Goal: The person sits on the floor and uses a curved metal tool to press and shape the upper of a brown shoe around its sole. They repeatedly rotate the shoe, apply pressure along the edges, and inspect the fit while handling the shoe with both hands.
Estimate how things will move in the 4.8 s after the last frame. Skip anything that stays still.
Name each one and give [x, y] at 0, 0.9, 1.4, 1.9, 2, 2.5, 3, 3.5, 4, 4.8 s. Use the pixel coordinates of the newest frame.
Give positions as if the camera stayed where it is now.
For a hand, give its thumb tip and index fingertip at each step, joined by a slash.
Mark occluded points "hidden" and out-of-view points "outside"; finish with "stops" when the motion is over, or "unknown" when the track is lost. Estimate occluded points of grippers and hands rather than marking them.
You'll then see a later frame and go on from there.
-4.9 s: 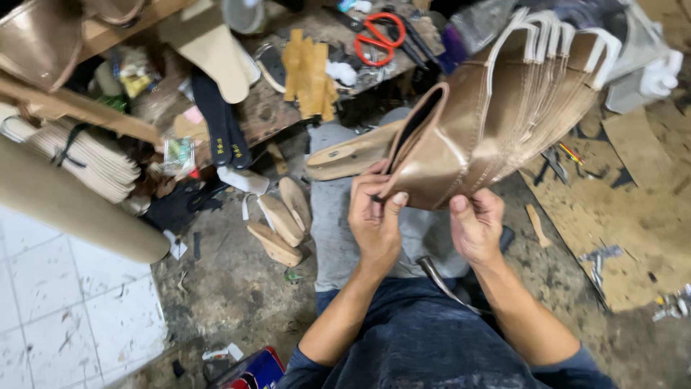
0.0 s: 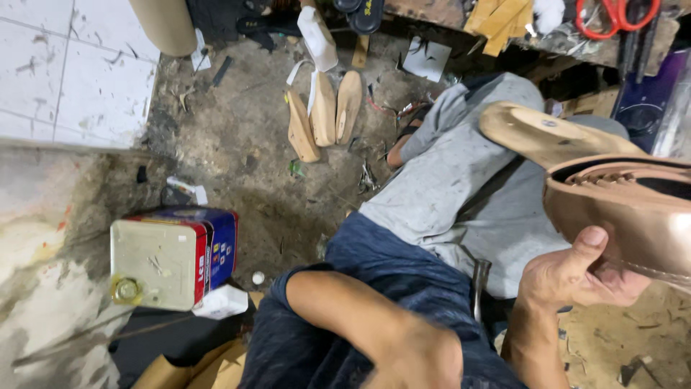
wooden shoe last: [556, 136] [608, 131] outside outside outside outside [590, 162] outside outside outside
stack of brown shoe uppers: [624, 216] [657, 250] outside outside outside outside outside [674, 249] [666, 247] outside
left hand: outside [499, 138]/[547, 94] [584, 164]/[620, 139] [569, 161]/[591, 135] [573, 172]/[600, 145] [628, 259]/[669, 232] [475, 154]/[527, 124] outside outside [554, 141]/[553, 127]
right hand: [596, 230]/[636, 218] [536, 247]/[548, 246] [590, 219]/[604, 215] [582, 218]/[567, 204] [593, 225]/[575, 207] [639, 302]/[642, 282] [621, 284]/[631, 267] [593, 262]/[594, 253] [589, 259]/[599, 249] [666, 305]/[679, 287]

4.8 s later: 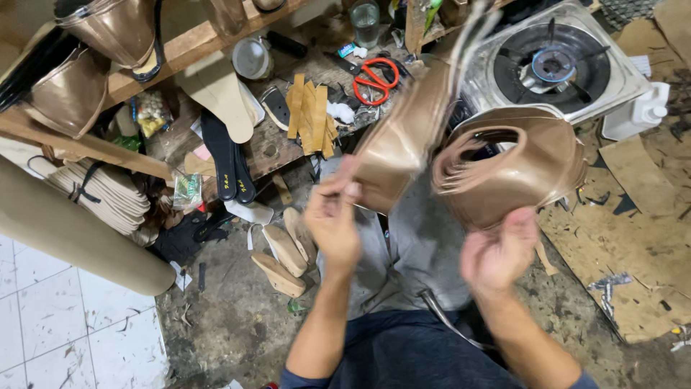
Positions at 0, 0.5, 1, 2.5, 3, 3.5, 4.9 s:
stack of brown shoe uppers: [513, 168] [573, 217] [496, 239] stops
single brown shoe upper: [402, 135] [378, 127] [408, 175] [339, 199] [234, 204] [370, 140] [567, 72]
wooden shoe last with insole: hidden hidden hidden outside [396, 29] [382, 196] [382, 196]
left hand: [359, 186]/[351, 181] [326, 185]/[323, 176] [337, 204]/[340, 197] [292, 243]/[290, 232] [211, 264]/[205, 254] [286, 169]/[278, 153] [525, 84]/[517, 76]
right hand: [518, 216]/[513, 199] [556, 226]/[570, 219] [514, 183]/[490, 172] outside [430, 70]/[414, 76] [440, 153]/[434, 154] [462, 203]/[454, 192]

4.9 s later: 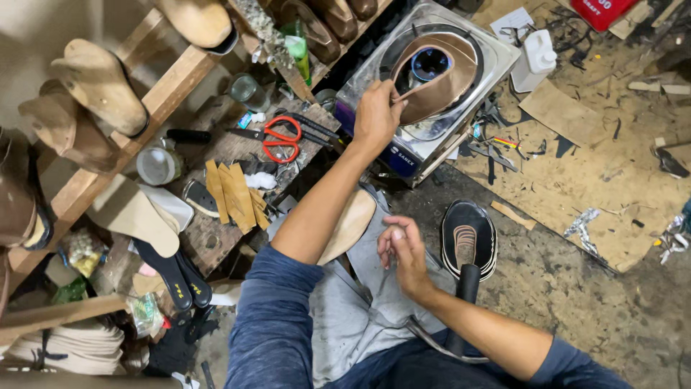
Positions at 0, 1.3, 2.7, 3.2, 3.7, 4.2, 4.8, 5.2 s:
single brown shoe upper: [434, 78] [309, 248] [340, 242] stops
wooden shoe last with insole: [348, 224] [348, 224] [394, 209] [398, 218] [384, 245] [396, 241] stops
left hand: [405, 101]/[394, 97] [259, 319]/[248, 305] [294, 300]/[278, 282] [299, 301]/[281, 280] [298, 305]/[282, 284] stops
right hand: [398, 232]/[388, 221] [355, 202]/[362, 202] [395, 198]/[399, 195] [398, 197]/[405, 195] [400, 202]/[403, 201] [402, 199]/[404, 197] [397, 199]/[400, 196] [396, 200]/[399, 197]

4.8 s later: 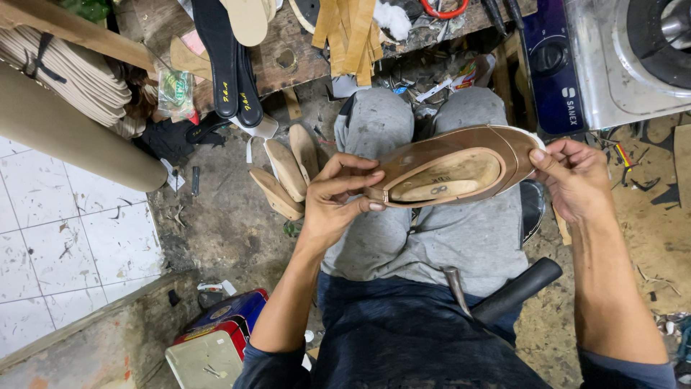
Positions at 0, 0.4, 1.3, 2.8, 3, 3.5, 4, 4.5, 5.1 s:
single brown shoe upper: [456, 166] [455, 167] [409, 196] [422, 123] [455, 146] [461, 212] [459, 227] [473, 128] [491, 180]
wooden shoe last with insole: [448, 177] [446, 176] [400, 178] [412, 127] [450, 148] [434, 195] [433, 204] [456, 144] [472, 197]
black lasting pliers: [502, 13] [502, 13] [502, 13] [656, 27] [622, 159] [555, 255] [577, 312] [492, 165] [535, 231]
left hand: [380, 207]/[378, 174] [380, 203]/[376, 172] [489, 234]/[510, 193] [422, 112]/[414, 55] [464, 131]/[465, 79] [481, 224]/[507, 198] [471, 239]/[509, 224] [463, 138]/[492, 88] [479, 183]/[515, 156]
right hand: [536, 153]/[542, 152] [535, 153]/[540, 153] [526, 189]/[517, 190] [622, 79]/[655, 43] [589, 176]/[584, 160] [560, 289]/[523, 242] [526, 315]/[554, 324] [476, 189]/[491, 179] [510, 264]/[501, 227]

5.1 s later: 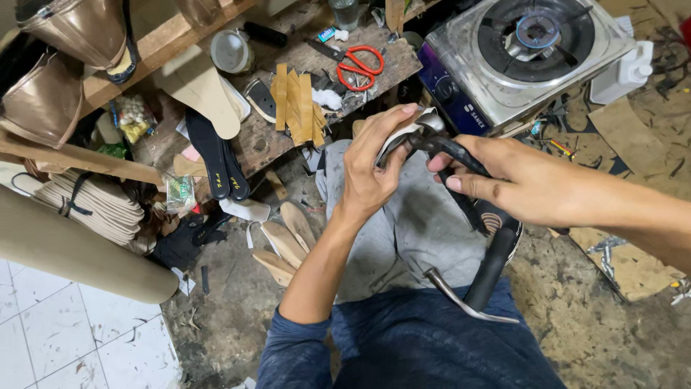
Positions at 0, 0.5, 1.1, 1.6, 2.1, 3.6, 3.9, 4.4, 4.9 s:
single brown shoe upper: [408, 135] [391, 115] [388, 109] [390, 126] [387, 148] [391, 215] [391, 216] [393, 219] [377, 206]
wooden shoe last with insole: [399, 148] [382, 129] [381, 123] [385, 138] [380, 160] [390, 220] [391, 221] [393, 224] [378, 207]
black lasting pliers: [453, 160] [413, 136] [409, 136] [409, 144] [401, 165] [399, 179] [399, 177] [401, 180] [426, 298]
left hand: [407, 145]/[409, 109] [389, 126]/[387, 89] [386, 124]/[390, 87] [386, 130]/[391, 91] [382, 129]/[392, 110] [390, 190]/[382, 160] [392, 191]/[382, 161] [389, 187]/[382, 156] [363, 178]/[356, 143]
right hand: [442, 183]/[433, 168] [404, 156]/[416, 141] [404, 157]/[413, 147] [416, 174]/[429, 158] [402, 185]/[412, 166] [405, 195]/[419, 193] [407, 195]/[418, 191] [410, 191]/[420, 180] [459, 209]/[455, 190]

